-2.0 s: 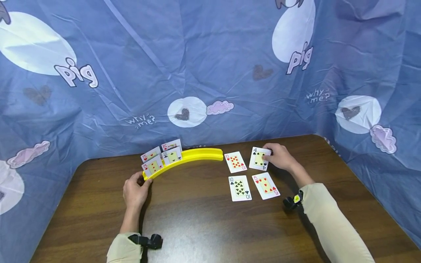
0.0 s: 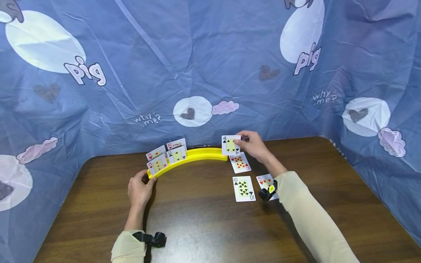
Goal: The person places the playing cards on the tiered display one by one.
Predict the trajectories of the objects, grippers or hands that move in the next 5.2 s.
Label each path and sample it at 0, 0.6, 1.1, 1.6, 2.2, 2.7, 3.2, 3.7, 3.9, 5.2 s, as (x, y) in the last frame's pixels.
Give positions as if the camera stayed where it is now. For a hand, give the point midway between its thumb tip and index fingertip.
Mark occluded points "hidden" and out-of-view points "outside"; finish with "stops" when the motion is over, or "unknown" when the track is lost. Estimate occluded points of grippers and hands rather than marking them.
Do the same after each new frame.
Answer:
four of clubs playing card: (231, 145) (218, 142) (209, 140) (201, 140) (196, 142) stops
right hand: (231, 139) (219, 136) (212, 134) (205, 134) (199, 137) (200, 138) (212, 141) (229, 147) (235, 149) (264, 173)

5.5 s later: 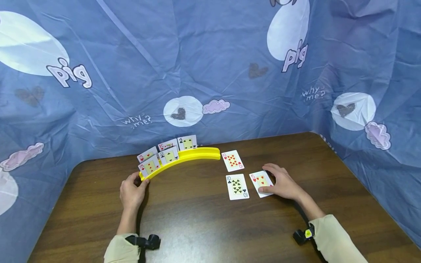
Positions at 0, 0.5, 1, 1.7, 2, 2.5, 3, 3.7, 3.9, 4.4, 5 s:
five of hearts playing card: (262, 183) (262, 184) (262, 183) (261, 184) (261, 183) (261, 183) (260, 184) (262, 183) (263, 184) (261, 183) (248, 164)
right hand: (257, 176) (257, 179) (256, 181) (256, 183) (255, 185) (255, 185) (255, 185) (255, 180) (256, 179) (261, 175) (250, 156)

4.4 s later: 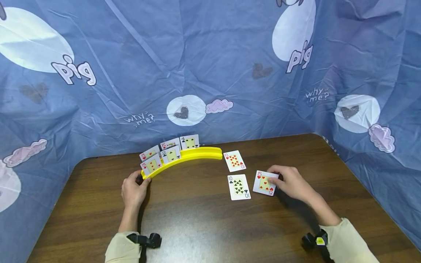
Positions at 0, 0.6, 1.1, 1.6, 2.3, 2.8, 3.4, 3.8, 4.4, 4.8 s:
five of hearts playing card: (265, 183) (253, 164) (240, 154) (225, 146) (211, 144) (205, 144) (197, 145) (193, 147) (191, 150) (190, 150)
right hand: (263, 175) (253, 157) (240, 146) (227, 138) (213, 137) (207, 136) (200, 138) (197, 140) (195, 144) (194, 145)

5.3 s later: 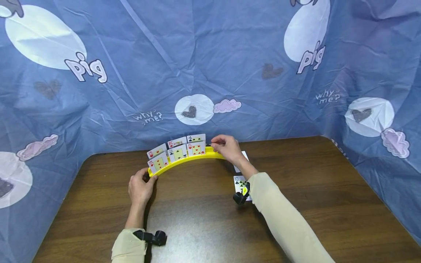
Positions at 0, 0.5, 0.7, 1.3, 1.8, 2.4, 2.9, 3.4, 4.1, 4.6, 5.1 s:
right hand: (210, 143) (225, 143) (229, 145) (236, 153) (234, 161) (234, 163) (234, 164) (235, 165) (235, 158) (241, 156) (244, 149)

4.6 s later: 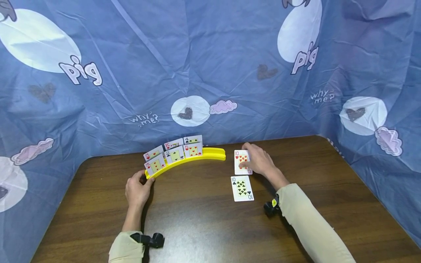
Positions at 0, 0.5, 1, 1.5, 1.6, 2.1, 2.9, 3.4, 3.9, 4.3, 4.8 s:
ten of hearts playing card: (243, 161) (242, 158) (234, 143) (226, 137) (224, 137) (217, 138) (215, 141) stops
right hand: (238, 156) (241, 150) (233, 136) (226, 129) (224, 129) (217, 130) (214, 134) (213, 136) (220, 134) (231, 142) (235, 162)

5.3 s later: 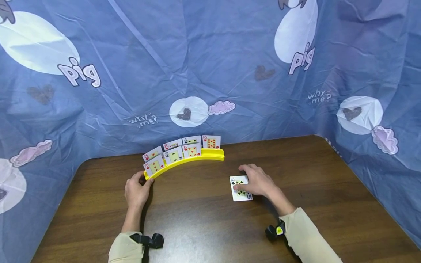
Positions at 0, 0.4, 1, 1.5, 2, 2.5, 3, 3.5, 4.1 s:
ten of clubs playing card: (241, 188) (240, 188) (240, 188) (240, 187) (239, 188) (238, 187) (239, 187) (241, 185) (225, 161)
right hand: (234, 176) (233, 181) (232, 184) (232, 187) (233, 189) (232, 190) (233, 186) (235, 181) (226, 153)

